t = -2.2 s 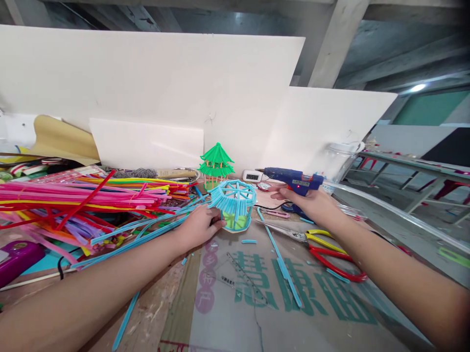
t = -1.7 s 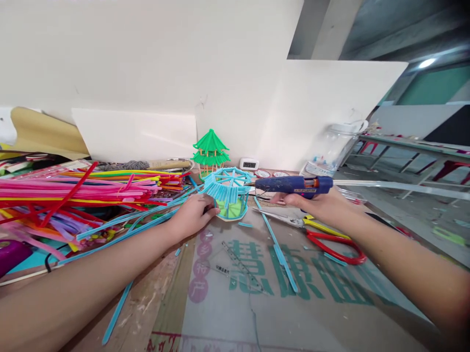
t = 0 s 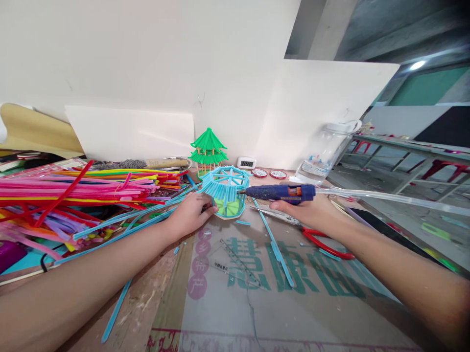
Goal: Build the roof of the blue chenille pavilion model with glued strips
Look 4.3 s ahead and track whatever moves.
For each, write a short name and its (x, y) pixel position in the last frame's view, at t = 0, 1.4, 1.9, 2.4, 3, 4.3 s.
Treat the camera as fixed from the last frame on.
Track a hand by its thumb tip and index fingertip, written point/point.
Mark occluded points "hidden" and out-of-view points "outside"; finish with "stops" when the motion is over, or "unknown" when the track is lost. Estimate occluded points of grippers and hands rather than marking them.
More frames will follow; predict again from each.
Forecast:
right hand: (268, 201)/(268, 200) (268, 198)/(264, 188) (268, 199)/(264, 190) (268, 200)/(266, 193) stops

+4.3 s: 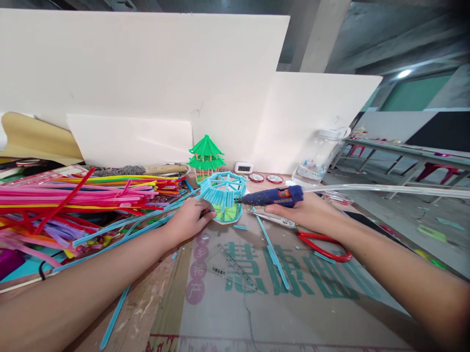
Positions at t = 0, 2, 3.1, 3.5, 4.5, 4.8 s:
dark blue hot glue gun: (274, 197) (253, 181) stops
short blue chenille strip: (241, 228) (236, 227) (238, 205) (238, 204) stops
right hand: (266, 207)/(259, 198) (245, 226)/(243, 226) (241, 203)/(243, 208) (241, 200)/(243, 207) (237, 199)/(237, 211) (239, 198)/(235, 212)

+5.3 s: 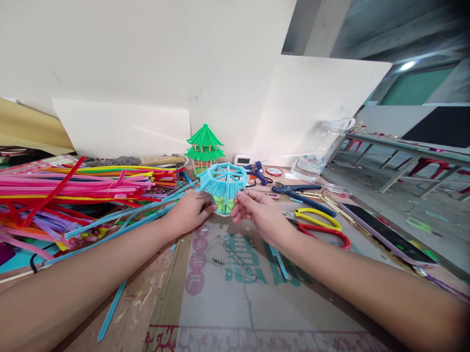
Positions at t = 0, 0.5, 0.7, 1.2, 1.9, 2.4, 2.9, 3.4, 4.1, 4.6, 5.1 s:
left hand: (216, 207)/(210, 212) (217, 207)/(208, 212) (217, 207)/(209, 212) (216, 207)/(209, 212) (215, 206)/(212, 205) (216, 207)/(214, 203) (216, 206)/(214, 203) (215, 205)/(209, 209) (215, 205)/(208, 209) (215, 206)/(212, 202) (215, 206)/(212, 204)
right hand: (236, 191)/(235, 203) (244, 191)/(247, 195) (245, 197)/(238, 189) (246, 196)/(238, 185) (242, 186)/(235, 188) (233, 190)/(233, 193) (233, 189)/(232, 192) (255, 164)/(255, 169) (248, 173)/(250, 178) (246, 190)/(241, 189) (259, 161)/(258, 176)

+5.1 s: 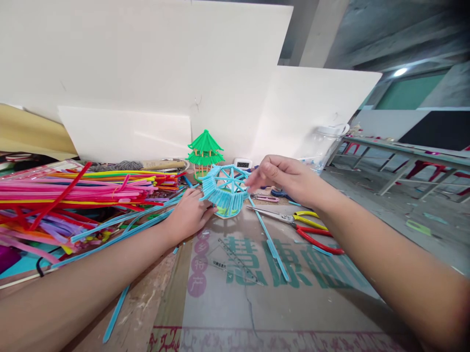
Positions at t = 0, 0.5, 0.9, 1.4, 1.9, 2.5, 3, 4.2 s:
right hand: (258, 167)/(257, 181) (263, 169)/(273, 165) (260, 176)/(264, 177) (259, 172)/(259, 173) (244, 197)/(239, 196) (238, 200)/(239, 201) (236, 199)/(239, 202) (245, 183)/(238, 183)

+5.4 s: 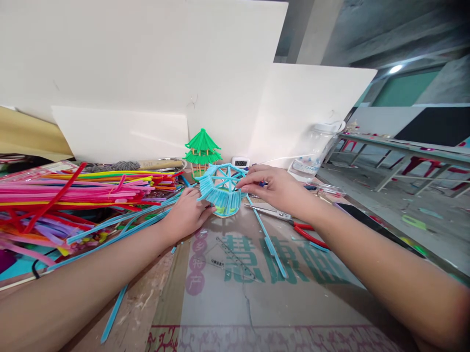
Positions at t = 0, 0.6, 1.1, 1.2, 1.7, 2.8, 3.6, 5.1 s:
right hand: (243, 187)/(236, 189) (242, 185)/(242, 188) (275, 143)/(279, 159) (276, 144)/(280, 155) (274, 154)/(274, 150) (272, 158)/(281, 172) (263, 164)/(270, 175) (296, 196)/(290, 197)

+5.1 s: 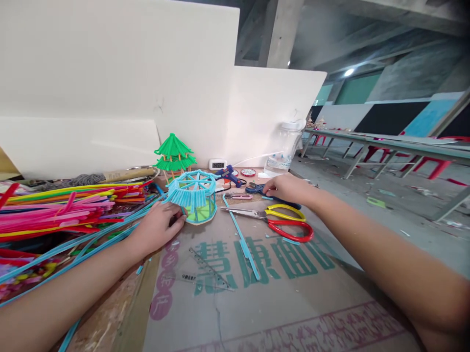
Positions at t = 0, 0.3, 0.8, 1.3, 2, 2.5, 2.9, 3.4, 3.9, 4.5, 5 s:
dark blue hot glue gun: (230, 176) (230, 176) (230, 176) (230, 176) (238, 160) (249, 172) (245, 184) (243, 190) (242, 191) (242, 189) (241, 187)
right hand: (269, 193)/(264, 195) (269, 198)/(267, 201) (237, 204)/(242, 208) (245, 186)/(243, 178) (236, 171)/(239, 174) (237, 187)/(237, 188) (233, 196)/(238, 203) (234, 200)/(230, 194) (233, 201)/(227, 191) (232, 200)/(229, 192) (231, 197)/(227, 187)

